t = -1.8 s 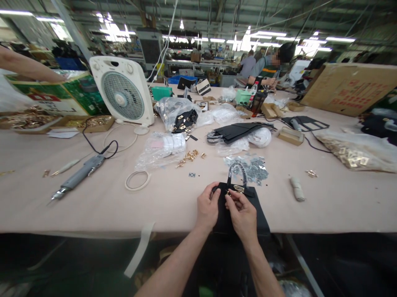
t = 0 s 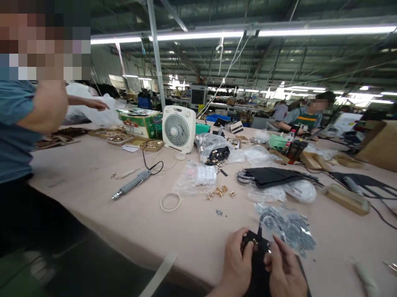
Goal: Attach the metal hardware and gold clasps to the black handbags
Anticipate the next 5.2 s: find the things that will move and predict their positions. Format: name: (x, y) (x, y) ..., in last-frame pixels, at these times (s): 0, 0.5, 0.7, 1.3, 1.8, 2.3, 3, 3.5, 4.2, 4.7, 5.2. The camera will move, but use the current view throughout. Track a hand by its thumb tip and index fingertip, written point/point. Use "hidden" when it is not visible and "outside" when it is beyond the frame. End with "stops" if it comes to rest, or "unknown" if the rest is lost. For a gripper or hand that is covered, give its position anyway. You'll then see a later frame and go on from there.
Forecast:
black handbag panel with handle and beige lining: (261, 268) (277, 270) (278, 266) (272, 265) (273, 264) (272, 281) (283, 289) (280, 290) outside (290, 295) outside
small gold clasp: hidden hidden hidden hidden hidden (226, 190) (316, 263) (298, 268) (310, 273) stops
left hand: (249, 244)/(248, 231) (250, 247)/(259, 241) (247, 245)/(247, 231) (251, 247)/(259, 246) (251, 245)/(255, 239) (255, 245)/(259, 241) (257, 241)/(259, 239) (289, 259)/(285, 253) (313, 267)/(300, 262) (321, 266)/(315, 275) (294, 254)/(297, 247)
right hand: (270, 243)/(271, 236) (226, 199)/(222, 196) (220, 195)/(216, 193) (234, 208)/(225, 207) (224, 189)/(222, 190) (230, 195)/(227, 188) (315, 265)/(315, 262) (308, 278)/(297, 267) (316, 279)/(313, 278) (322, 287)/(319, 269) (317, 276)/(309, 259)

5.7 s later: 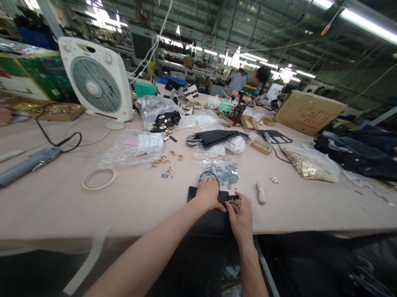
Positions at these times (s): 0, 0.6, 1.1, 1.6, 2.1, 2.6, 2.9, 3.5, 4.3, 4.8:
black handbag panel with handle and beige lining: (212, 219) (213, 221) (212, 221) (212, 221) (211, 221) (212, 220) (212, 220) (213, 222) (224, 248) (225, 254)
left hand: (227, 212)/(217, 185) (227, 211)/(217, 187) (228, 211)/(217, 190) (228, 211)/(217, 190) (226, 209)/(218, 191) (227, 209)/(218, 191) (227, 211)/(218, 192) (226, 210)/(219, 193) (245, 186)/(236, 200) unknown
right hand: (228, 201)/(232, 192) (228, 203)/(228, 197) (227, 202)/(228, 196) (227, 203)/(226, 198) (226, 201)/(224, 196) (225, 199)/(225, 197) (225, 200)/(223, 199) (222, 200)/(230, 193) (258, 222)/(228, 217) (246, 210)/(234, 202)

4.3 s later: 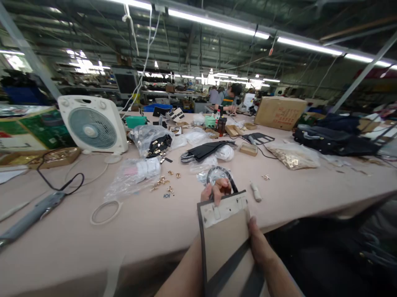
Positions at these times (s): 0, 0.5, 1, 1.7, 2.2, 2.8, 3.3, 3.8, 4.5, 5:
black handbag panel with handle and beige lining: (228, 243) (233, 252) (215, 240) (210, 239) (210, 237) (213, 224) (212, 236) (212, 235) (210, 240) (211, 239)
small silver backing plate: hidden hidden hidden hidden hidden hidden (225, 186) (227, 186) (204, 202) (203, 207)
right hand: (251, 214)/(229, 217) (241, 207)/(232, 203) (226, 199)/(224, 191) (218, 204)/(215, 200) (218, 214)/(207, 206) (224, 185)/(224, 184) (225, 188)/(225, 187) (225, 186)/(227, 185) (205, 201)/(207, 202) (206, 205)/(205, 207)

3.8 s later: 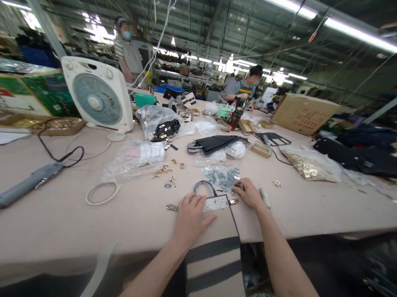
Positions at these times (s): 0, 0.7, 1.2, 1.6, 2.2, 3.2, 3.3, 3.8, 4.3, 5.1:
small silver backing plate: (234, 187) (209, 203) (207, 207) (206, 207) (205, 206) hidden hidden hidden hidden hidden
small silver backing plate: hidden hidden hidden hidden hidden hidden hidden hidden (231, 187) (226, 205)
left hand: (213, 216)/(208, 197) (214, 216)/(207, 199) (213, 215)/(207, 200) (213, 215)/(207, 199) (213, 215)/(207, 199) (215, 213)/(220, 198) (219, 214)/(225, 202) (226, 207)/(223, 204) (225, 205)/(223, 205) (228, 212)/(222, 201)
right hand: (233, 187)/(235, 186) (211, 203)/(212, 203) (210, 206)/(209, 207) (210, 205)/(207, 207) (210, 205)/(207, 206) (242, 202)/(241, 199) (243, 202)/(242, 199) (245, 190)/(242, 187) (233, 187)/(232, 187) (227, 206)/(227, 208)

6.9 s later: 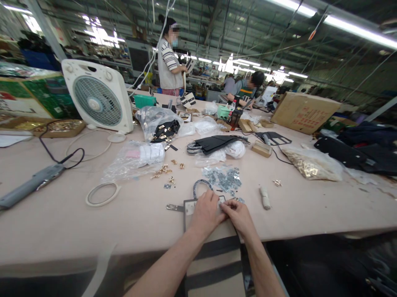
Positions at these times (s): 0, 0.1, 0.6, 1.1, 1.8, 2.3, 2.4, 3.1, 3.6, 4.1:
black handbag panel with handle and beige lining: (213, 244) (214, 244) (214, 238) (214, 242) (208, 246) (206, 246) (206, 246) (204, 247) (203, 246) (212, 246)
small silver backing plate: (221, 205) (221, 204) (221, 204) (221, 204) (204, 209) (209, 207) (210, 207) (217, 205) (216, 205) hidden
left hand: (225, 212)/(220, 203) (224, 212)/(220, 202) (225, 216)/(220, 202) (224, 219)/(220, 203) (194, 218)/(193, 206) (194, 214)/(194, 209) (197, 220)/(194, 207) (185, 217)/(191, 206) (183, 220)/(189, 205) (211, 226)/(218, 213)
right hand: (221, 203)/(222, 207) (221, 203)/(223, 204) (224, 186)/(221, 184) (218, 186)/(216, 186) (212, 196)/(212, 191) (197, 204)/(196, 201) (197, 204)/(196, 201) (190, 208)/(188, 208) (189, 210)/(186, 207) (259, 189)/(269, 185)

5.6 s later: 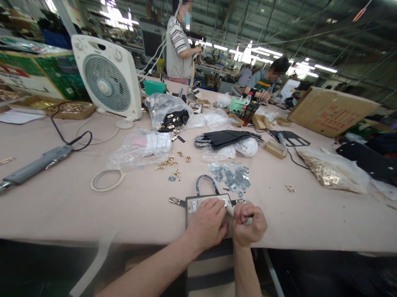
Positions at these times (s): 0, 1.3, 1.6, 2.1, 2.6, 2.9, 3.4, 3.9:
black handbag panel with handle and beige lining: (211, 247) (212, 244) (211, 242) (211, 241) (212, 239) (212, 242) stops
white cloth-wrapped hand tool: (236, 214) (236, 211) (235, 211) (232, 197) (233, 196) (225, 190) (227, 192) (230, 194)
left hand: (227, 225)/(229, 213) (229, 221)/(229, 204) (228, 220)/(228, 203) (227, 218)/(224, 202) (228, 218)/(224, 195) stops
right hand: (257, 211)/(246, 218) (251, 207)/(243, 214) (252, 210)/(244, 217) (239, 184)/(233, 196) (245, 174)/(241, 185) (224, 169)/(224, 181) (233, 175)/(232, 189) (237, 179)/(237, 192)

